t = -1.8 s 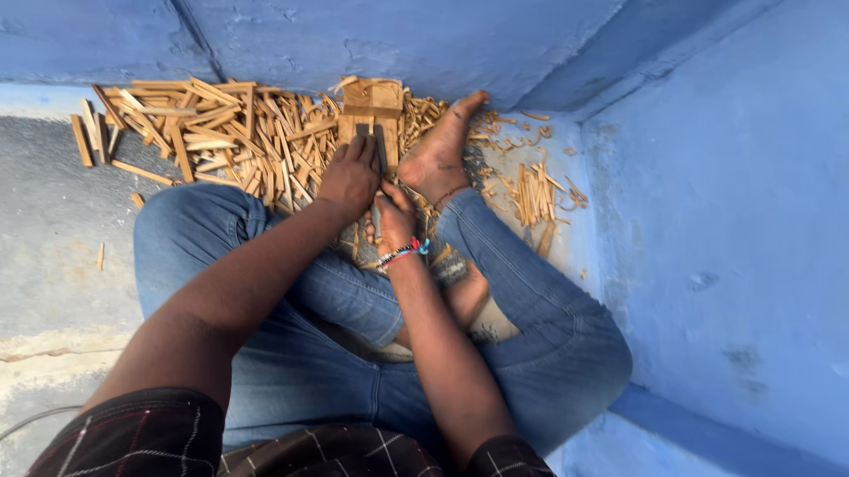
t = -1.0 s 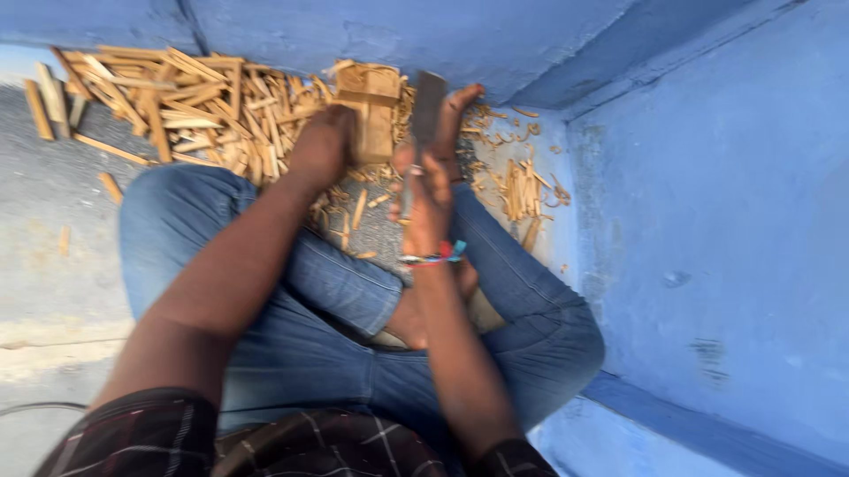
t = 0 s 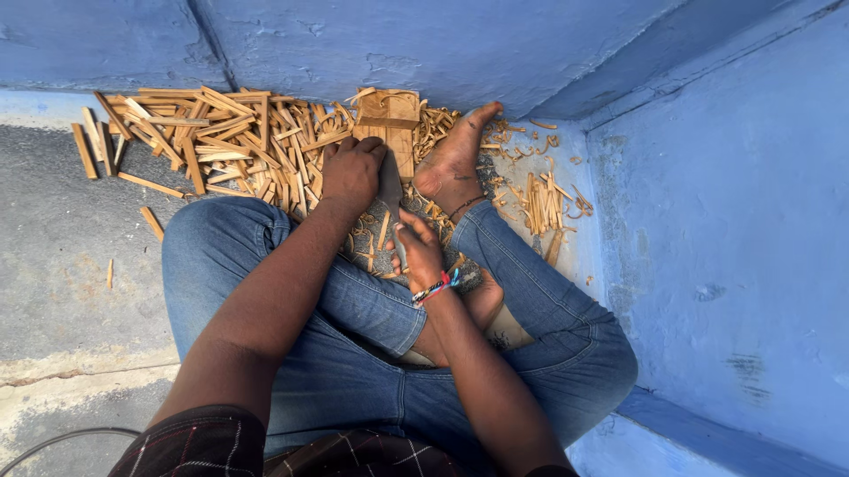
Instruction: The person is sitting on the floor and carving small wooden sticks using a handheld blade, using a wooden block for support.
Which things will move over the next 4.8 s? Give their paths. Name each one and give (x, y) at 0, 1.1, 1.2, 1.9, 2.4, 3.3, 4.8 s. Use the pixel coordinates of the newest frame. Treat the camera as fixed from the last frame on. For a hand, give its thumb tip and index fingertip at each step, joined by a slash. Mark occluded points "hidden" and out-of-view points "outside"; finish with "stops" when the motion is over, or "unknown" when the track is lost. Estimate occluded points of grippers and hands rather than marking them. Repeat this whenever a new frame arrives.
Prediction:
wide flat steel chisel: (394, 212) (430, 174) (473, 161) (487, 176) (493, 174) (472, 168) (471, 173)
small wooden stick: hidden hidden hidden (421, 163) (424, 173) (570, 180) hidden
left hand: (374, 164)/(381, 149) (373, 176)/(381, 146) (379, 167)/(379, 147) (402, 170)/(423, 158) (425, 179)/(431, 167) (567, 182)/(550, 163) (323, 144)/(318, 133)
right hand: (397, 226)/(395, 211) (433, 187)/(434, 175) (469, 188)/(473, 173) (487, 197)/(496, 183) (482, 195)/(495, 179) (468, 197)/(476, 181) (469, 192)/(477, 176)

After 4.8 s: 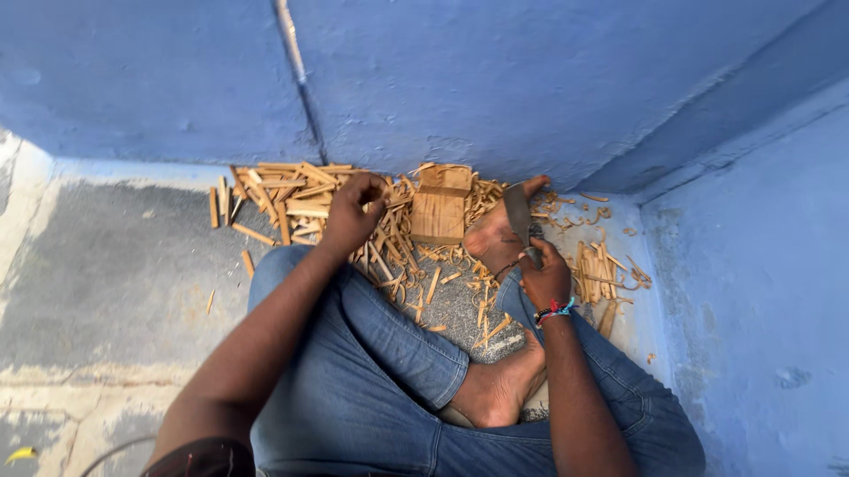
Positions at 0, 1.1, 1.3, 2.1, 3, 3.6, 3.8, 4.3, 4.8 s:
wide flat steel chisel: (525, 238) (532, 238) (530, 241) (498, 253) (452, 289) (444, 270) (447, 260) (456, 236) (468, 277)
small wooden stick: (381, 193) (444, 209) hidden hidden (441, 214) stops
left hand: (388, 202)/(384, 193) (449, 212)/(445, 189) (440, 215)/(444, 198) (433, 244)/(434, 231) (482, 301)/(478, 300) (484, 283)/(475, 285) (488, 268)/(477, 271) (418, 191)/(421, 196) (432, 242)/(437, 234)
right hand: (522, 256)/(531, 242) (526, 259)/(535, 243) (526, 258)/(536, 243) (493, 273)/(500, 258) (441, 321)/(447, 313) (441, 301)/(442, 302) (446, 290)/(447, 288) (445, 262)/(464, 235) (458, 299)/(474, 273)

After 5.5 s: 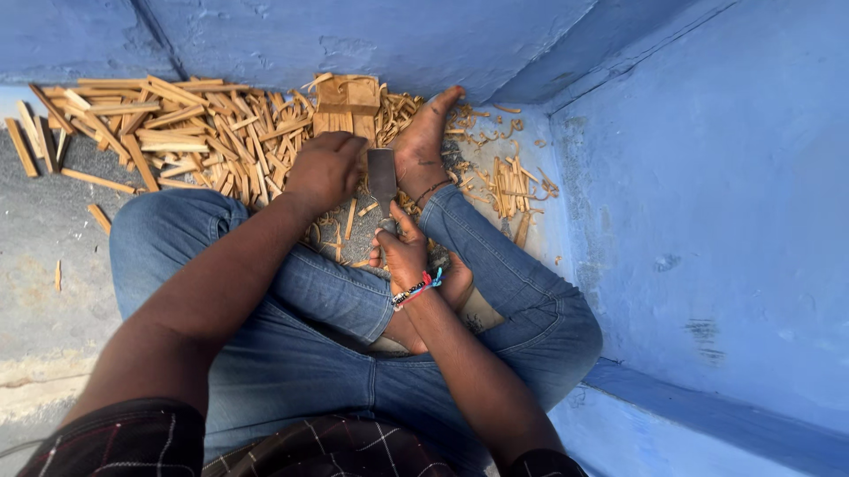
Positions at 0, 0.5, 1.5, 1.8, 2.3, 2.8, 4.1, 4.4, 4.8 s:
wide flat steel chisel: (385, 207) (366, 220) (360, 163) (447, 159) (411, 197) (411, 196) (368, 220) (367, 215) (367, 190)
small wooden stick: (348, 125) (356, 143) (356, 143) (356, 143) (357, 132) hidden (357, 131) stops
left hand: (361, 174)/(365, 152) (409, 219)/(399, 222) (349, 133)/(346, 140) (331, 132)/(335, 119) (355, 164)/(356, 152) (342, 164)/(338, 161) (409, 221)/(400, 225) (412, 212)/(406, 217) (409, 176)/(399, 184)
right hand: (376, 234)/(390, 204) (365, 251)/(368, 250) (360, 194)/(366, 168) (428, 187)/(453, 158) (404, 216)/(416, 193) (403, 215)/(415, 192) (370, 248)/(369, 244) (370, 247)/(368, 245) (368, 211)/(368, 210)

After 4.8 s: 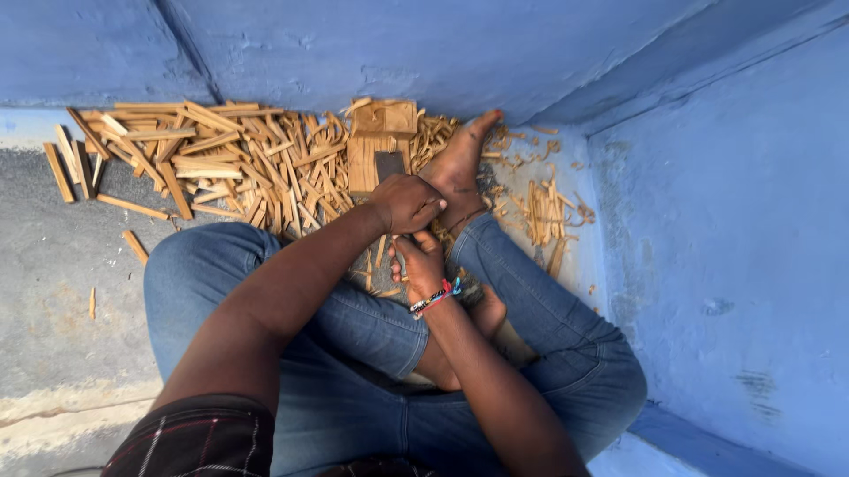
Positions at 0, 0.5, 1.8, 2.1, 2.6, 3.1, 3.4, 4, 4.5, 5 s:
wide flat steel chisel: (394, 209) (413, 187) (424, 230) (412, 236) (405, 229) (400, 206) (401, 211) (401, 199) (396, 205) (389, 194)
left hand: (439, 197)/(427, 203) (387, 162)/(390, 158) (405, 184)/(406, 169) (454, 238)/(443, 238) (451, 235)/(439, 235) (441, 210)/(437, 211) (446, 212)/(437, 215) (445, 197)/(433, 200) (442, 194)/(435, 195) (437, 193)/(434, 195)
right hand: (394, 231)/(394, 231) (411, 202)/(418, 178) (417, 254)/(430, 221) (408, 265)/(412, 258) (405, 262)/(408, 259) (399, 234)/(402, 231) (401, 243)/(403, 239) (398, 228)/(399, 225) (393, 226)/(396, 222) (388, 229)/(391, 225)

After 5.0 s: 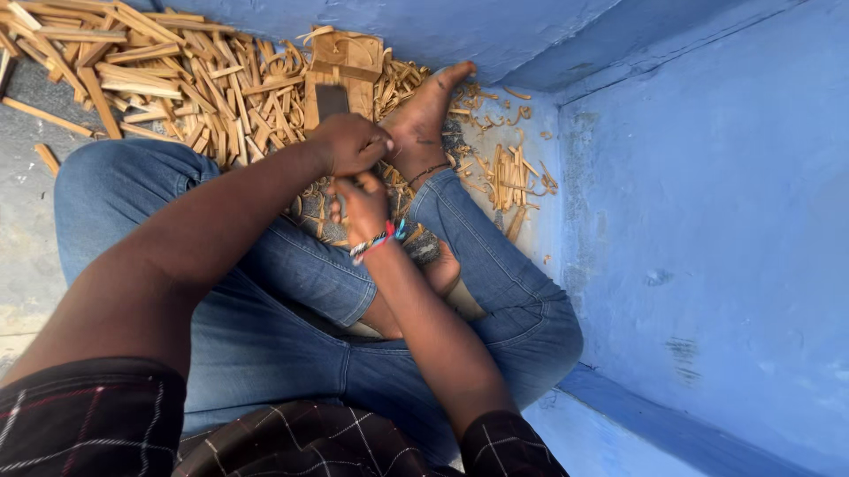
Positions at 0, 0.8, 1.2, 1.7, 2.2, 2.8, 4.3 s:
wide flat steel chisel: (337, 146) (372, 136) (463, 120) (464, 147) (462, 148) (460, 151) (455, 143)
left hand: (389, 149)/(387, 152) (325, 92)/(325, 83) (344, 135)/(346, 108) (365, 127)/(375, 119) (320, 87)/(314, 77) (327, 95)/(327, 86) (332, 134)/(345, 124)
right hand: (335, 183)/(338, 180) (373, 153)/(374, 130) (448, 145)/(475, 115) (458, 163)/(473, 145) (456, 159)/(468, 146) (455, 157)/(466, 146) (444, 161)/(462, 144)

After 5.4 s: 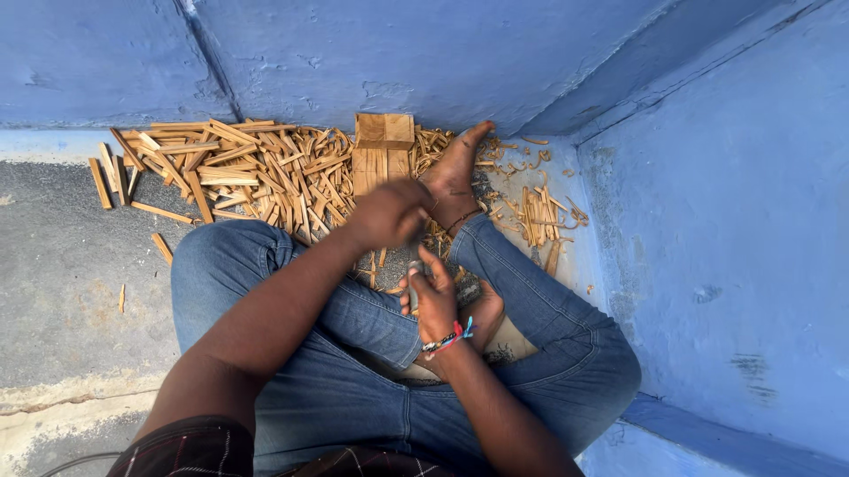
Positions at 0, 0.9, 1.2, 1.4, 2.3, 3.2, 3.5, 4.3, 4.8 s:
wide flat steel chisel: (414, 245) (391, 201) (392, 208) (401, 213) (401, 238) (392, 205) (394, 204) (391, 205) (399, 199)
left hand: (418, 217)/(425, 203) (432, 210)/(428, 210) (434, 199)/(430, 200) (441, 214)/(436, 215) (440, 232)/(441, 229) (432, 195)/(432, 197) (432, 200)/(437, 197) (434, 205)/(434, 207) (393, 186)/(394, 180)
right hand: (410, 273)/(416, 252) (394, 231)/(393, 233) (396, 222)/(393, 226) (403, 244)/(402, 243) (405, 261)/(405, 264) (398, 226)/(396, 228) (394, 225)/(394, 224) (395, 230)/(394, 233) (400, 216)/(400, 199)

